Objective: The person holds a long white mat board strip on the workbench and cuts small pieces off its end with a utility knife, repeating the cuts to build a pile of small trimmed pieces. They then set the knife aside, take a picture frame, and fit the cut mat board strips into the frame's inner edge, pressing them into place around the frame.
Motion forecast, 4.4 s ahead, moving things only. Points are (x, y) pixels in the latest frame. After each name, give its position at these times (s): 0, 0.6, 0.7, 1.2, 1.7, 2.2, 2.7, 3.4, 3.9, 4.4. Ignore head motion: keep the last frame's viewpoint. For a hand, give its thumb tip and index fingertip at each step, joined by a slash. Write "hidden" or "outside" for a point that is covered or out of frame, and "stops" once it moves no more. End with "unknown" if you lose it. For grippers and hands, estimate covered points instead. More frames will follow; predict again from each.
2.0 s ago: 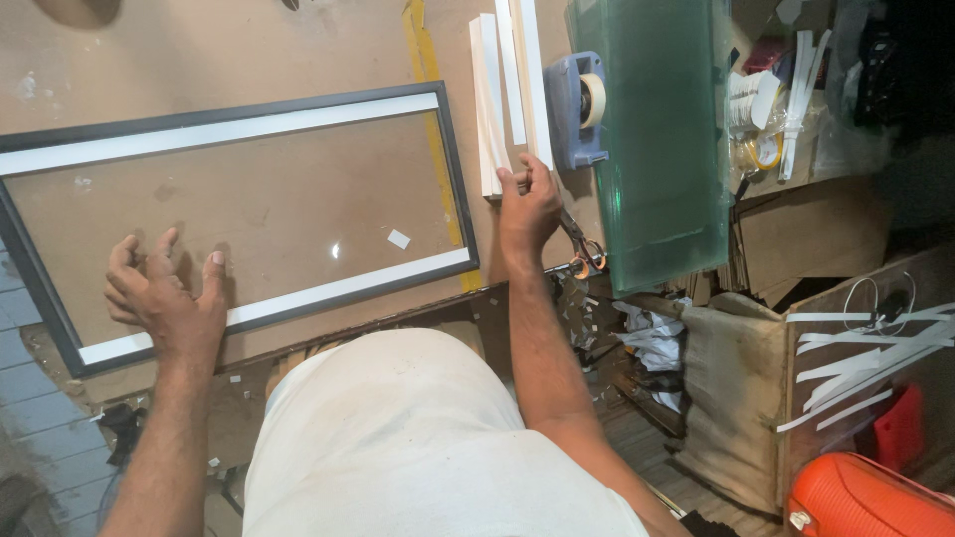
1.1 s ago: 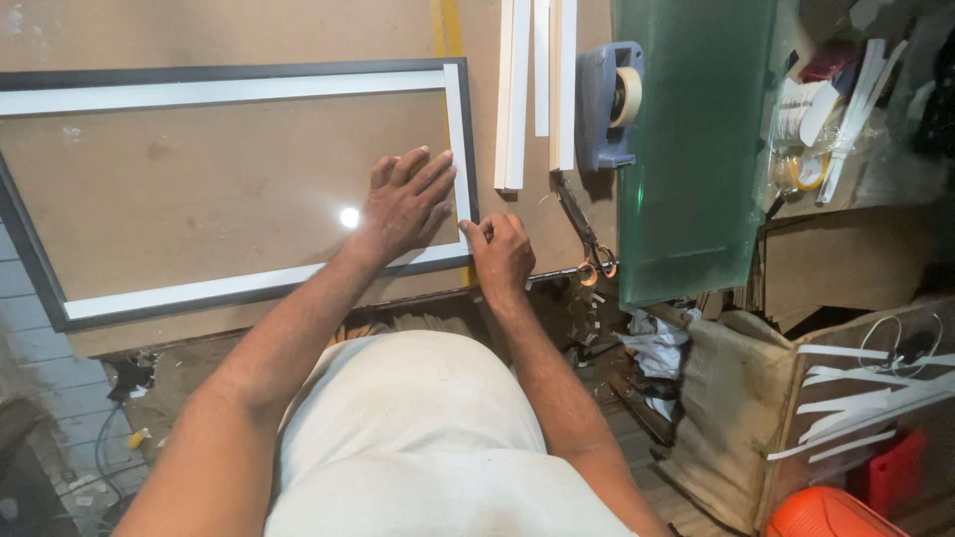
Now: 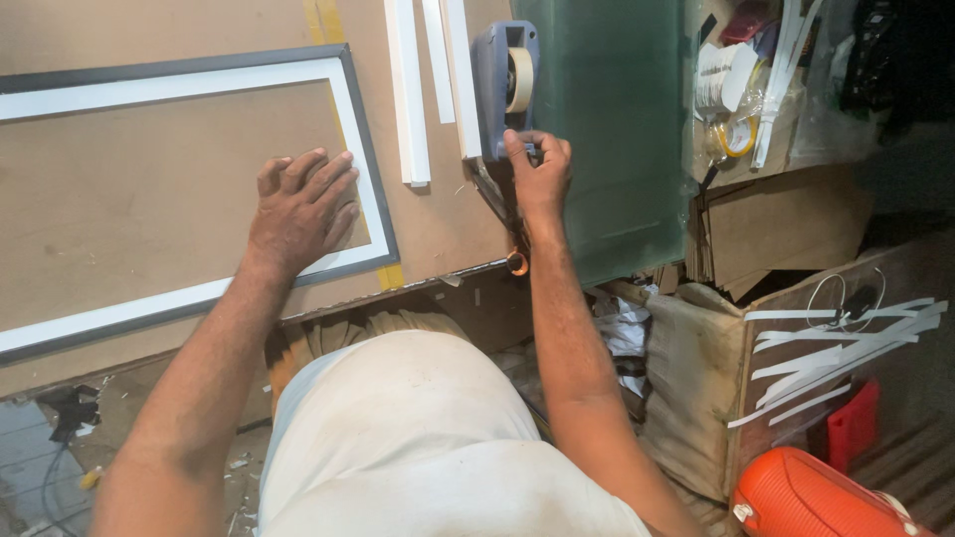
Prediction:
piece of clear tape: hidden (524, 136) (521, 149) (529, 168) (389, 239) (382, 239) (397, 239) (390, 240) hidden hidden
left hand: (350, 207)/(349, 175) (351, 207)/(351, 173) (353, 210)/(352, 172) (355, 243)/(356, 170) (359, 251)/(361, 171) (364, 250)/(365, 170) (361, 254)/(364, 172) (355, 252)/(359, 171) (343, 253)/(349, 175) (350, 244)/(350, 175)
right hand: (506, 122)/(517, 129) (525, 137)/(520, 142) (522, 146)/(519, 152) (523, 159)/(530, 165) (392, 248)/(389, 234) (377, 249)/(384, 230) (391, 249)/(411, 221) (374, 250)/(401, 236) (508, 122)/(513, 139) (519, 146)/(509, 154)

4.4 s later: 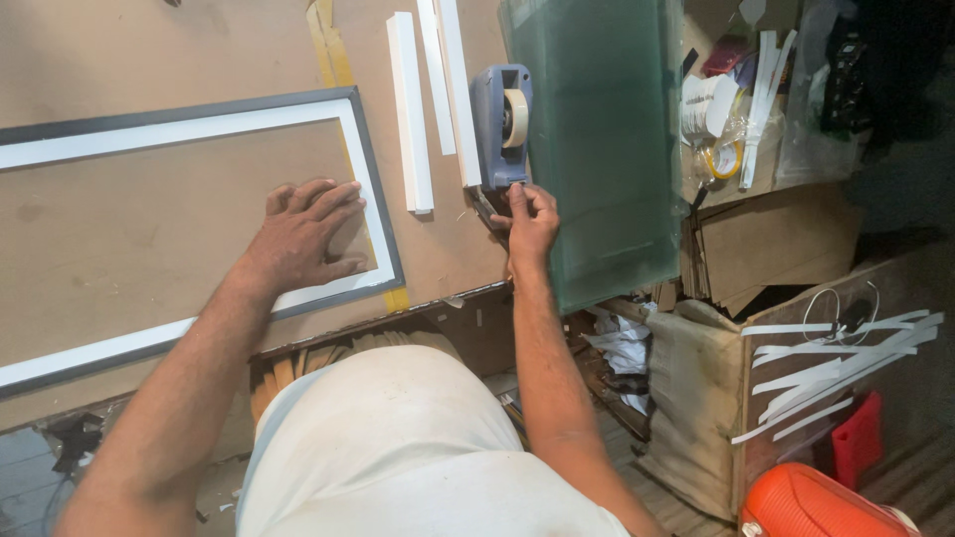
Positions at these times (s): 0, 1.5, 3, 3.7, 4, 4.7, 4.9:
short white mat board strip: (415, 110) (415, 110) (415, 110) (417, 106) (363, 128) (270, 212) (217, 245)
left hand: (357, 270)/(357, 204) (372, 166)/(333, 122) (365, 167)/(345, 112) (363, 158)/(339, 100) (388, 159)/(394, 138) (268, 239)/(279, 232) (216, 272)/(221, 259)
right hand: (517, 175)/(508, 182) (368, 117)/(371, 75) (388, 120)/(412, 114) (432, 196)/(448, 206) (421, 237)/(414, 242) (518, 159)/(507, 169) (515, 174)/(509, 181)

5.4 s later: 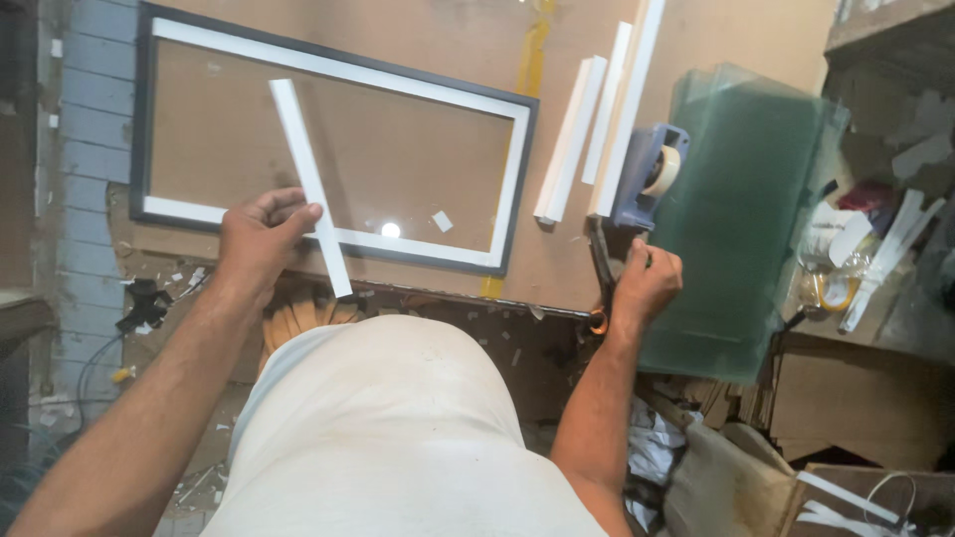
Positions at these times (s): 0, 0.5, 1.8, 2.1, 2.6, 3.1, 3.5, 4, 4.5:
short white mat board strip: (310, 188) (221, 142) (132, 100) (142, 104) (156, 107) stops
piece of clear tape: (645, 245) (304, 162) (188, 115) (195, 202) (202, 203) (194, 200) (192, 188) (179, 182) (194, 185)
left hand: (315, 210)/(308, 197) (256, 172)/(256, 158) (175, 191)/(176, 161) (185, 194)/(191, 157) (185, 202)/(193, 159) (194, 210)/(201, 166) stops
right hand: (634, 237)/(640, 245) (290, 180)/(325, 147) (164, 116)/(197, 86) (199, 214)/(196, 185) (207, 233)/(202, 198) (194, 228)/(200, 199) (187, 217)/(207, 178) (162, 198)/(184, 176) (174, 197)/(207, 175)

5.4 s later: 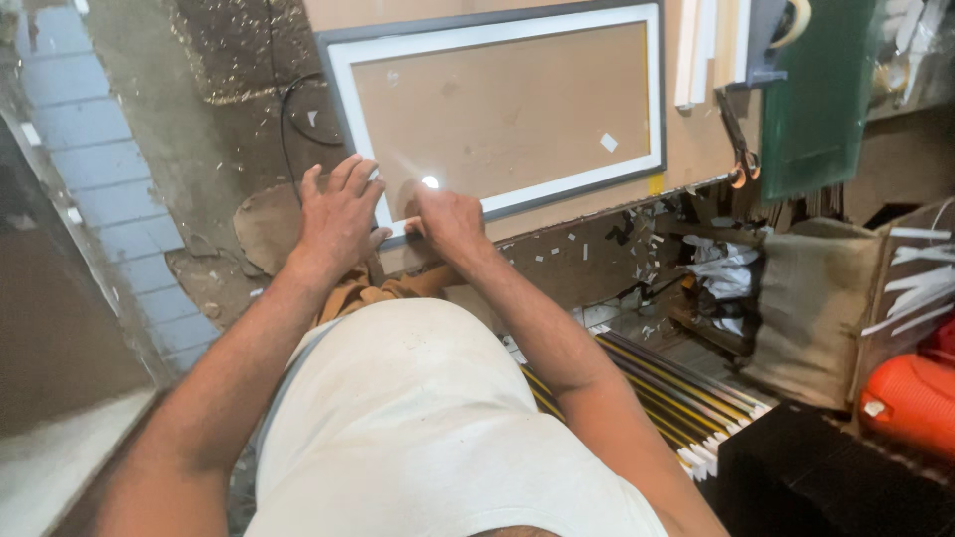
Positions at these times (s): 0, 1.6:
left hand: (387, 235)/(380, 182) (347, 280)/(313, 313)
right hand: (391, 219)/(412, 195) (766, 63)/(751, 71)

